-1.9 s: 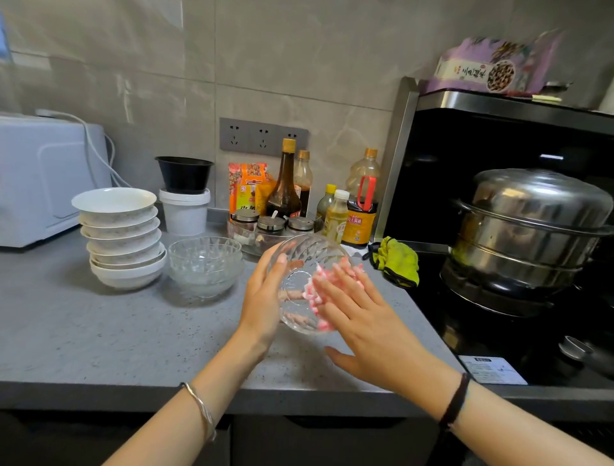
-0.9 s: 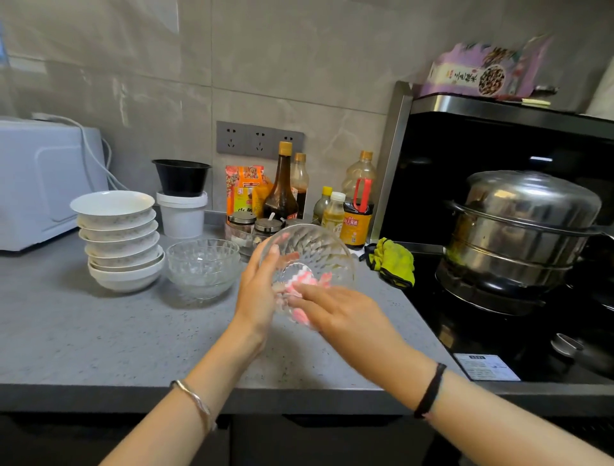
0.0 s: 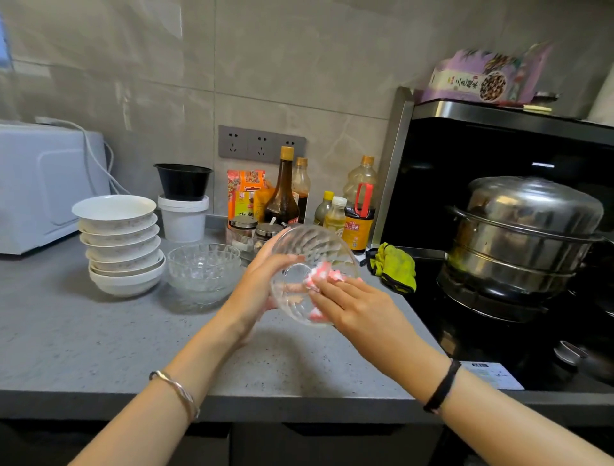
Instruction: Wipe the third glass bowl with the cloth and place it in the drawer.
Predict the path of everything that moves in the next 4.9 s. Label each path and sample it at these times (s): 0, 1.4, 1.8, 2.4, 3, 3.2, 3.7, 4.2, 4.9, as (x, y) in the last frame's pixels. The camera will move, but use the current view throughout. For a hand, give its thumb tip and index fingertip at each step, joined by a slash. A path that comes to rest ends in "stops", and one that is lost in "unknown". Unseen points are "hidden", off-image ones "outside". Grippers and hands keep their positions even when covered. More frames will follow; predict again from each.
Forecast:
clear patterned glass bowl: (314, 275) (318, 269) (307, 280) (297, 280) (300, 278) (301, 289) (306, 296) (311, 291) (306, 315)
pink and white striped cloth: (326, 286) (324, 284) (315, 292) (298, 303) (297, 294) (313, 286) (317, 307) (296, 311) (317, 308)
left hand: (305, 254)/(303, 229) (317, 254)/(310, 231) (280, 244)/(292, 232) (269, 243)/(285, 234) (272, 252)/(272, 237) (277, 250)/(289, 246) (286, 248)/(304, 251) (280, 249)/(302, 249) (285, 265)/(312, 287)
right hand: (337, 331)/(317, 298) (322, 313)/(316, 288) (329, 325)/(304, 296) (315, 343)/(286, 307) (285, 349)/(266, 289) (342, 345)/(304, 306) (333, 387)/(315, 324) (275, 371)/(275, 310) (293, 332)/(293, 319)

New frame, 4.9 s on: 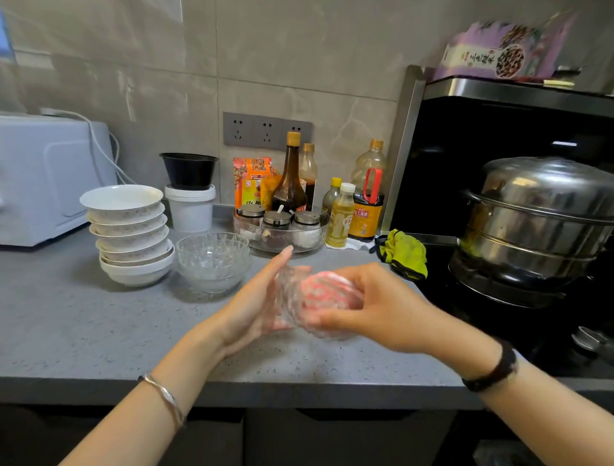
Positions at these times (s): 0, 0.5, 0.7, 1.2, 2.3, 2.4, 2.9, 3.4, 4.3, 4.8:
clear patterned glass bowl: (318, 303) (322, 303) (312, 290) (308, 268) (315, 281) (311, 284) (267, 299) (294, 308) outside outside
pink and white striped cloth: (329, 295) (351, 265) (377, 228) (298, 292) (289, 282) (295, 277) (330, 295) (340, 334) stops
left hand: (295, 252)/(322, 275) (299, 254)/(326, 269) (284, 242)/(303, 258) (268, 235)/(312, 260) (274, 246)/(301, 273) (276, 245)/(301, 270) (231, 249)/(245, 276) (266, 259)/(288, 282) (566, 386)/(582, 401) outside/(540, 450)
right hand: (305, 320)/(305, 306) (342, 258)/(329, 251) (362, 228)/(351, 227) (289, 313)/(278, 272) (279, 276)/(275, 250) (290, 268)/(283, 241) (328, 282)/(320, 300) (329, 280)/(318, 273) outside outside

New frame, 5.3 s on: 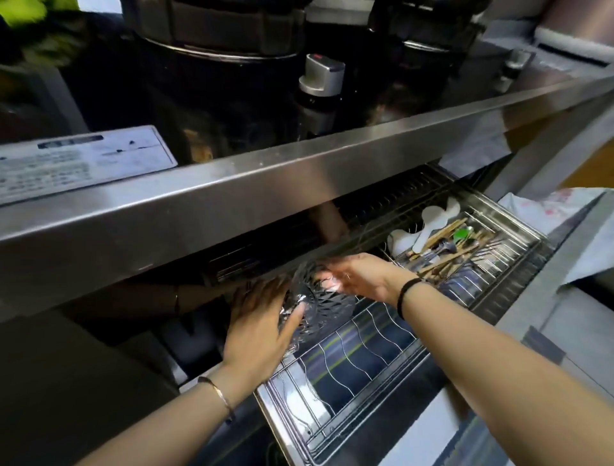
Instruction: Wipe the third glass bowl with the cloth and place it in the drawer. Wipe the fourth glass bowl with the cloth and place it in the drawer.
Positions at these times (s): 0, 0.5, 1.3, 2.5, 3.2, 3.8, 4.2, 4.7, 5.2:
right hand: (328, 269)/(319, 267) (313, 273)/(307, 271) (325, 305)/(325, 303) unknown

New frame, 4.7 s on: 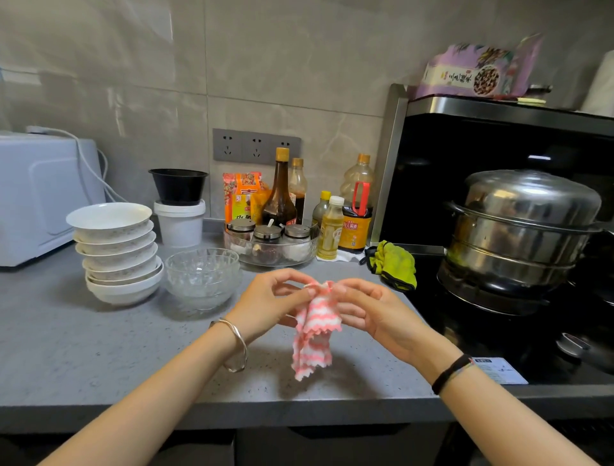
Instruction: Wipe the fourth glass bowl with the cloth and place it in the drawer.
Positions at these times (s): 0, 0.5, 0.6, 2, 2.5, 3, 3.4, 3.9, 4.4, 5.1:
pink and white striped cloth: (316, 329) (320, 352) (319, 351) (323, 344) (325, 313) (326, 341) (318, 341) (322, 344) (332, 335) (324, 307)
left hand: (315, 290)/(318, 285) (271, 322)/(283, 307) (289, 338)/(303, 319) (287, 307)/(286, 310) (287, 243)/(288, 244) (281, 315)/(281, 318) (276, 310)/(275, 314) (300, 325)/(303, 321) (350, 324)/(351, 328) (307, 305)/(311, 299)
right hand: (332, 291)/(324, 286) (366, 322)/(360, 318) (344, 339)/(344, 339) (374, 318)/(369, 326) (380, 256)/(373, 261) (379, 330)/(376, 340) (361, 315)/(357, 322) (351, 327)/(358, 328) (375, 317)/(360, 322) (352, 307)/(351, 303)

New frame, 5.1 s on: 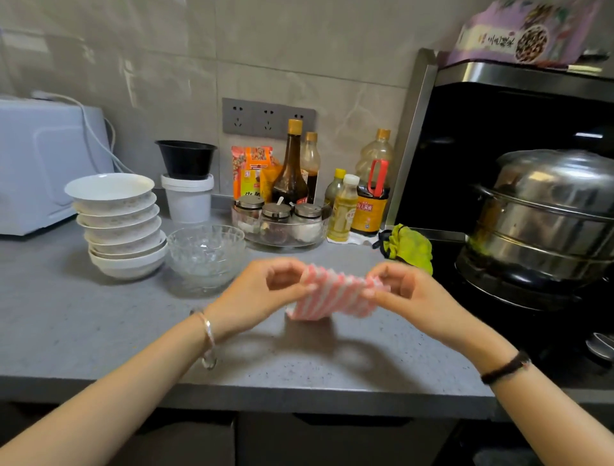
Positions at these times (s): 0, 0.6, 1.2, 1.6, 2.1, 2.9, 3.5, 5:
pink and white striped cloth: (332, 293) (320, 343) (301, 310) (285, 282) (328, 240) (305, 232) (323, 235) (313, 244)
clear patterned glass bowl: (205, 250) (205, 250) (205, 250) (210, 251) (263, 201) (292, 238) (302, 244) (291, 258)
left hand: (313, 291)/(318, 285) (300, 322)/(298, 303) (269, 258)/(270, 261) (226, 249)/(223, 254) (255, 176)/(254, 202) (270, 209)/(282, 238) (282, 213)/(294, 242) (262, 211)/(281, 253)
right hand: (362, 295)/(361, 291) (334, 316)/(336, 306) (299, 296)/(294, 299) (281, 265)/(275, 269) (338, 223)/(328, 225) (318, 219)/(308, 198) (329, 219)/(319, 200) (306, 218)/(291, 199)

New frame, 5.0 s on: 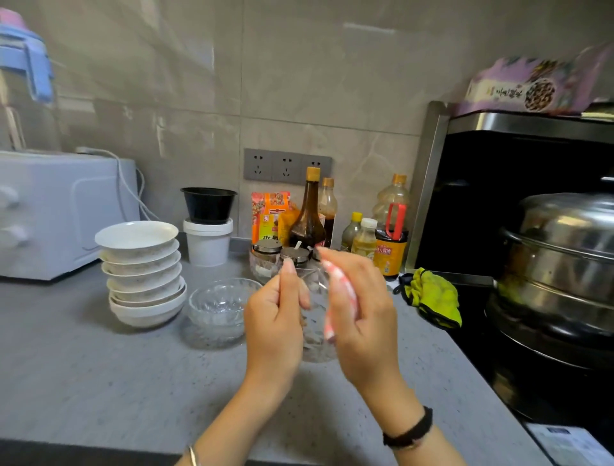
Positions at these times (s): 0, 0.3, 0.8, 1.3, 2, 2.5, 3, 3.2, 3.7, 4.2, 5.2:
pink and white striped cloth: (341, 298) (394, 333) (400, 320) (353, 312) (373, 295) (411, 319) (333, 301) (368, 295) (349, 325) (385, 326) (360, 315)
clear patterned glass bowl: (318, 313) (353, 313) (350, 335) (332, 317) (340, 314) (364, 318) (338, 313) (340, 312) (332, 310) (347, 313) (342, 328)
left hand: (287, 263)/(306, 308) (278, 258)/(309, 314) (305, 259)/(305, 323) (289, 257)/(308, 320) (283, 259)/(298, 326) (307, 243)/(332, 296) (308, 253)/(338, 297) (294, 250)/(306, 310) (294, 247)/(311, 306) (283, 252)/(302, 307) (298, 261)/(312, 321)
right hand: (333, 271)/(316, 250) (387, 275)/(384, 300) (391, 260)/(360, 291) (360, 265)/(341, 227) (375, 247)/(346, 236) (396, 264)/(402, 294) (325, 289)/(308, 241) (379, 255)/(358, 220) (359, 267)/(335, 223) (389, 268)/(353, 264) (365, 276)/(343, 236)

